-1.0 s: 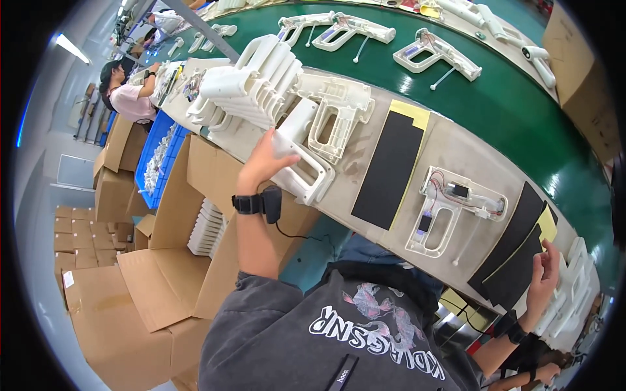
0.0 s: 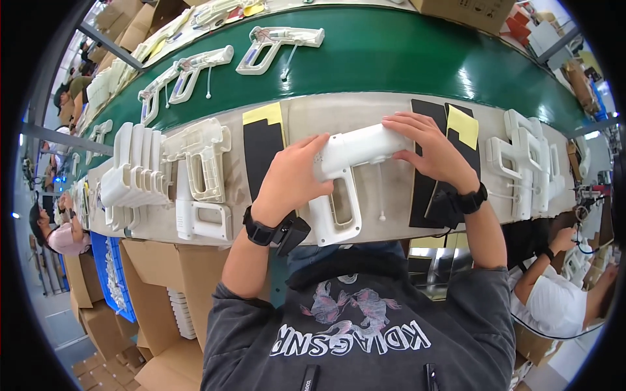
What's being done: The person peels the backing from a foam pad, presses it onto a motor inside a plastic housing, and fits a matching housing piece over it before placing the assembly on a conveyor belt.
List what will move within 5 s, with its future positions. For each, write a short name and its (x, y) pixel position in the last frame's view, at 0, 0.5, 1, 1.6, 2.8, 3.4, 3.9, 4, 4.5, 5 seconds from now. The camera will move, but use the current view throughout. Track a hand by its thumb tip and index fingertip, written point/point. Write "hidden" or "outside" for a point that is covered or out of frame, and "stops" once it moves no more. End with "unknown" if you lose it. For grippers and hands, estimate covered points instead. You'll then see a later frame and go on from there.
white plastic housing cover: (344, 161) (348, 162) (348, 161) (354, 161) (576, 132) (559, 167) (557, 154) stops
white plastic housing with motor: (350, 170) (352, 172) (351, 170) (357, 173) (570, 134) (556, 168) (558, 154) (558, 154) (558, 154) hidden
white plastic housing with motor: (277, 42) (277, 42) (277, 42) (277, 42) (277, 42) (277, 42) (304, 39) (302, 38) (349, 134) (347, 149)
black foam sheet with yellow backing: (460, 152) (460, 152) (460, 152) (460, 152) (460, 152) (460, 152) (460, 152) (460, 152) (454, 159) (469, 161)
left hand: (328, 183)/(327, 136) (332, 181)/(331, 140) (330, 183)/(329, 141) (332, 192)/(336, 141) (324, 157)/(324, 127) (313, 71)/(288, 54) (291, 62)/(260, 44) (296, 66)/(263, 50) (341, 187)/(305, 168) (353, 206)/(314, 179)
right hand: (400, 157)/(384, 123) (397, 159)/(384, 127) (394, 157)/(382, 128) (396, 165)/(382, 138) (579, 174)/(572, 166) (553, 182)/(549, 181) (532, 187)/(537, 172) (498, 180)/(509, 162) (438, 153)/(467, 135) (468, 136)/(489, 122)

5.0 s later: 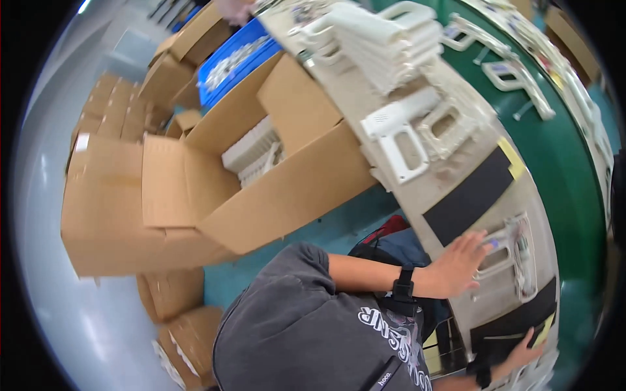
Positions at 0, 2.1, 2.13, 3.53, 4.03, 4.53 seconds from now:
black foam sheet with yellow backing: (518, 342) (474, 273) (474, 273) (474, 268) (470, 270) (526, 288)
left hand: (473, 279)/(488, 239) (469, 256)/(455, 265) (468, 256)/(454, 264) (465, 252)/(464, 256) (463, 252)/(462, 257) (458, 308)/(480, 285)
right hand: (534, 330)/(546, 341) (446, 292)/(464, 284) (445, 292)/(463, 284) (524, 257)/(533, 249) (519, 255)/(531, 243) (536, 275)/(530, 274)

